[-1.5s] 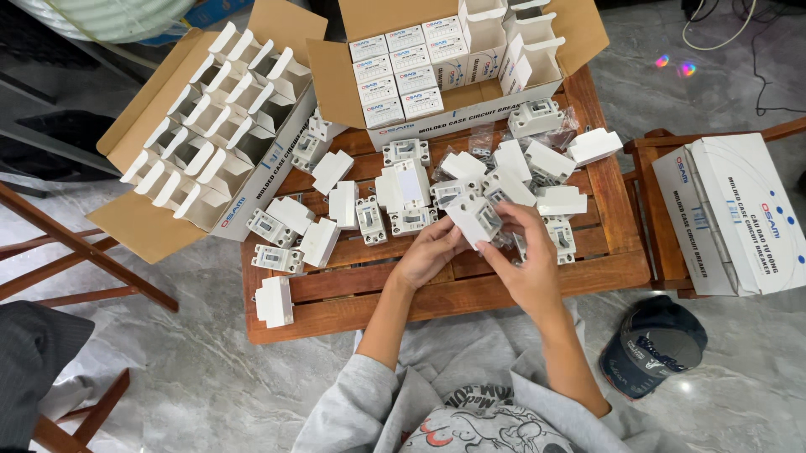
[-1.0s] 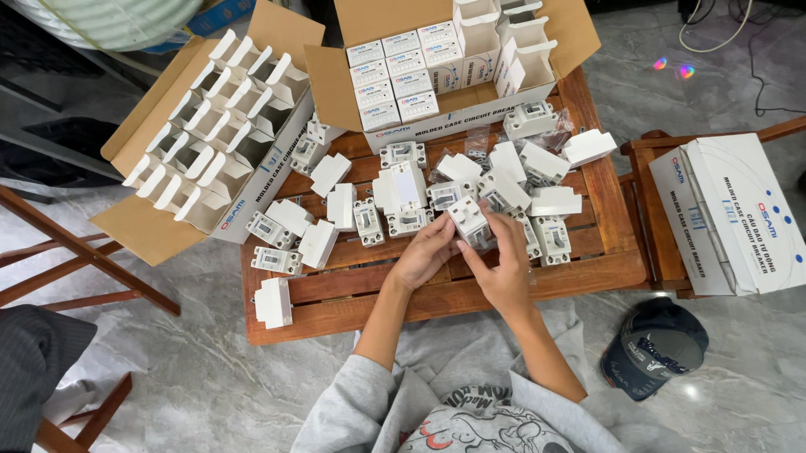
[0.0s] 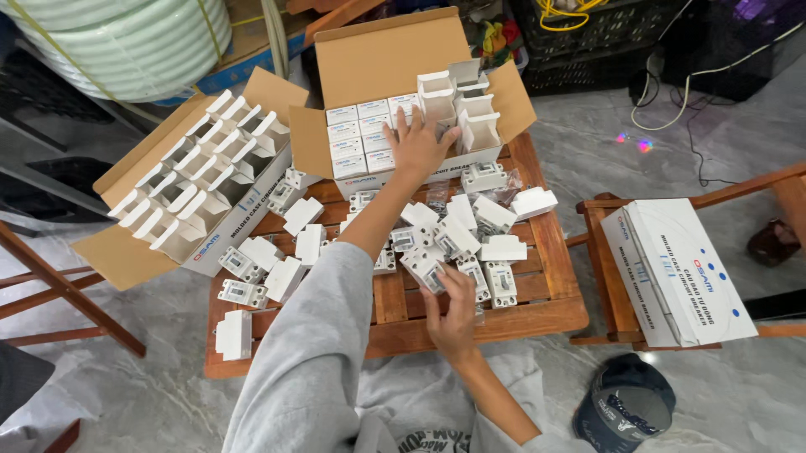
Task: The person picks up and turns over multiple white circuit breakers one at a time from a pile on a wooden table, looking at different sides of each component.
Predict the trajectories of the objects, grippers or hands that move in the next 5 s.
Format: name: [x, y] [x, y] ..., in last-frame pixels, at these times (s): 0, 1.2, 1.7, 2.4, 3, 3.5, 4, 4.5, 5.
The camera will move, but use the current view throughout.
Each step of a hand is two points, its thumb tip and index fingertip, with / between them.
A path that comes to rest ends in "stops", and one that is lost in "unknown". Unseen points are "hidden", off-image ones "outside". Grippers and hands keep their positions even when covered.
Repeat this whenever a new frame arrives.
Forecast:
white circuit breaker: [426, 269] [368, 298] [388, 284] [386, 289] hidden hidden hidden hidden hidden
small white product box: [438, 104] hidden [383, 290] [385, 290] [408, 294] [409, 294] [406, 300] stops
left hand: [458, 127]/[435, 116] [418, 312]/[390, 275] [413, 307]/[387, 272] [393, 300]/[388, 273] [416, 310]/[398, 292] [411, 310]/[408, 291] [405, 311]/[401, 296] [403, 314]/[399, 297] [402, 313]/[403, 305]
right hand: [424, 288]/[437, 273] [369, 314]/[374, 272] [388, 297]/[390, 265] [387, 304]/[386, 279] [408, 316]/[426, 287] [415, 312]/[418, 295] [413, 309]/[416, 287] [411, 315]/[405, 302] [409, 316]/[405, 305]

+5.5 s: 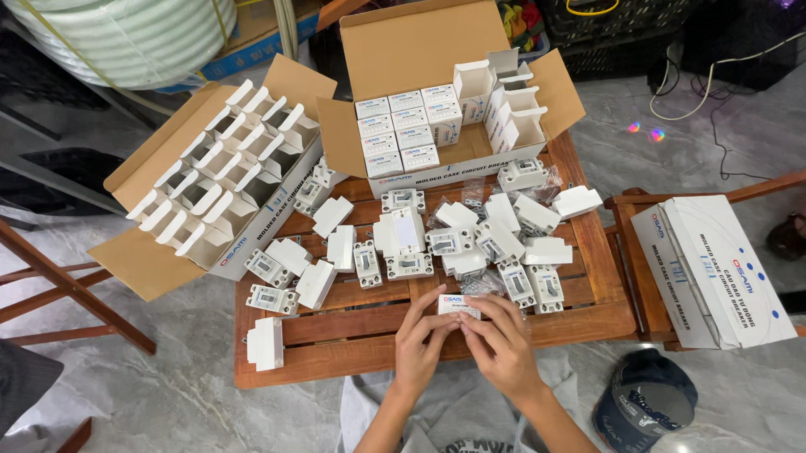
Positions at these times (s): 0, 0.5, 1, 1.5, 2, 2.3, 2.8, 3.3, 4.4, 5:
small white product box: [458, 307] [463, 285] [457, 131] [448, 139] stops
white circuit breaker: [577, 201] [577, 201] [577, 201] [577, 201] [579, 200] [558, 191] [422, 249] [432, 264] [424, 265] [423, 265]
left hand: [452, 321]/[459, 314] [466, 299]/[459, 266] [459, 145]/[461, 115] [458, 166]/[463, 156] [451, 355]/[463, 336] [439, 336]/[442, 306] [411, 270]/[398, 234] [438, 292]/[427, 255] [413, 280]/[417, 260] [419, 289]/[415, 257]
right hand: [461, 325]/[460, 315] [480, 332]/[493, 310] [482, 324]/[485, 310] [537, 289]/[543, 276] [550, 198]/[593, 193] [545, 222]/[586, 153] [439, 266]/[435, 243] [442, 245]/[437, 239] [439, 279]/[433, 252] [437, 281]/[434, 253]

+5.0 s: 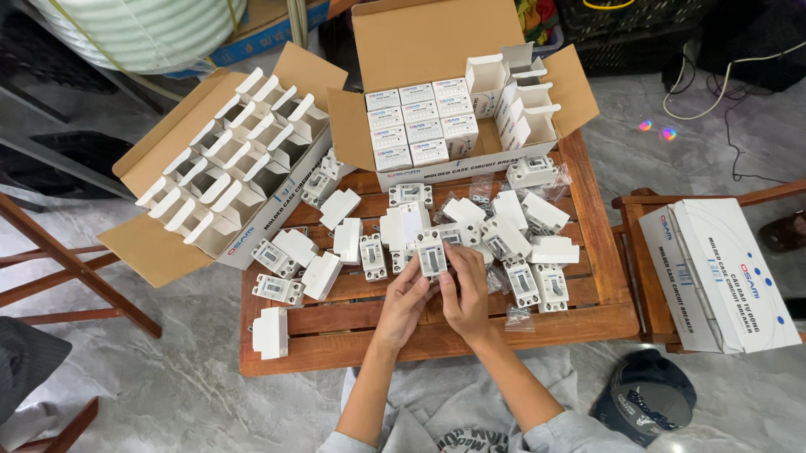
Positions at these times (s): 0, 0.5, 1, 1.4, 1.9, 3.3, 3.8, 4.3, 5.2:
right hand: [446, 270]/[443, 243] [445, 272]/[444, 247] [443, 276]/[448, 247] [436, 282]/[447, 244] [434, 287]/[444, 248] [434, 280]/[434, 249] [436, 276]/[440, 243] [432, 281]/[440, 246] [432, 282]/[437, 255]

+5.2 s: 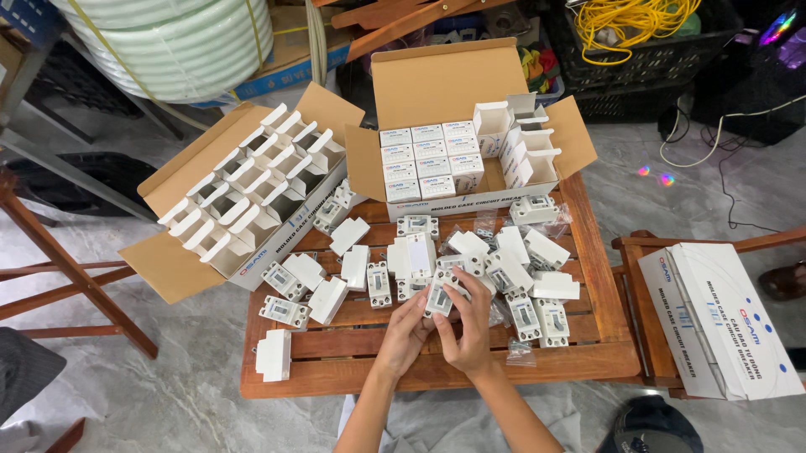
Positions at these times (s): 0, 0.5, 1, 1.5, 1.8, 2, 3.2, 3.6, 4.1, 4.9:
white circuit breaker: [441, 293] [439, 296] [430, 295] [423, 297] [424, 300] [427, 293] [434, 289] [433, 285] [433, 280] [434, 294]
left hand: [424, 301]/[436, 284] [424, 301]/[439, 291] [417, 299]/[435, 285] [413, 301]/[431, 286] [413, 303]/[429, 284] [419, 301]/[434, 281] [417, 302]/[425, 275] [417, 301]/[423, 275] [415, 299]/[423, 272] [417, 300]/[425, 280]
right hand: [437, 312]/[443, 285] [439, 310]/[434, 301] [424, 318]/[437, 280] [424, 322]/[442, 283] [423, 323]/[426, 298] [423, 320]/[437, 292] [428, 314]/[450, 281] [429, 312]/[449, 278] [434, 308]/[449, 275] [439, 307]/[447, 282]

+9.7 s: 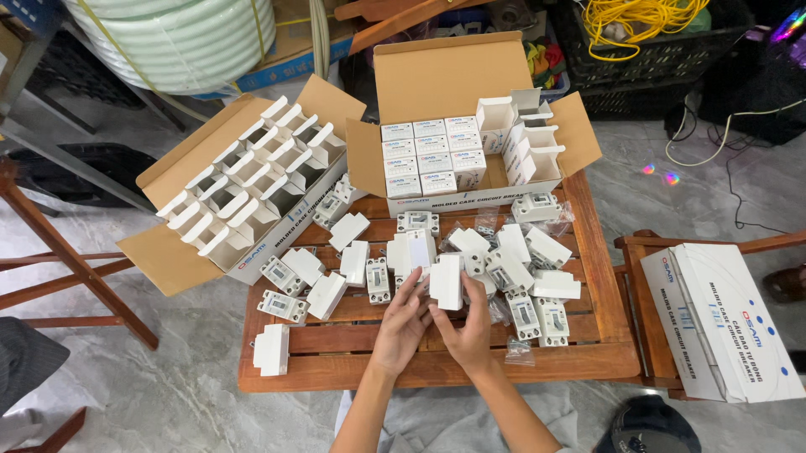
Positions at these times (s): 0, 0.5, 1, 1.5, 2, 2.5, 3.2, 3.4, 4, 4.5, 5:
white circuit breaker: [446, 282] [454, 294] [443, 296] [441, 294] [436, 293] [434, 291] [438, 296] [437, 295] [445, 292] [449, 294] [469, 293]
left hand: [417, 300]/[420, 269] [436, 309]/[435, 271] [426, 303]/[434, 281] [426, 302]/[436, 279] [422, 297]/[431, 273] [417, 293]/[428, 267] [424, 305]/[434, 278] [422, 303]/[431, 278] [425, 302]/[437, 275] [418, 298]/[435, 292] [437, 283]/[450, 270]
right hand: [435, 307]/[461, 274] [461, 312]/[470, 289] [432, 313]/[455, 285] [433, 310]/[455, 279] [428, 310]/[451, 282] [429, 310]/[452, 283] [430, 306]/[445, 283] [434, 308]/[447, 278] [444, 302]/[465, 270] [429, 303]/[467, 262] [450, 293]/[472, 271]

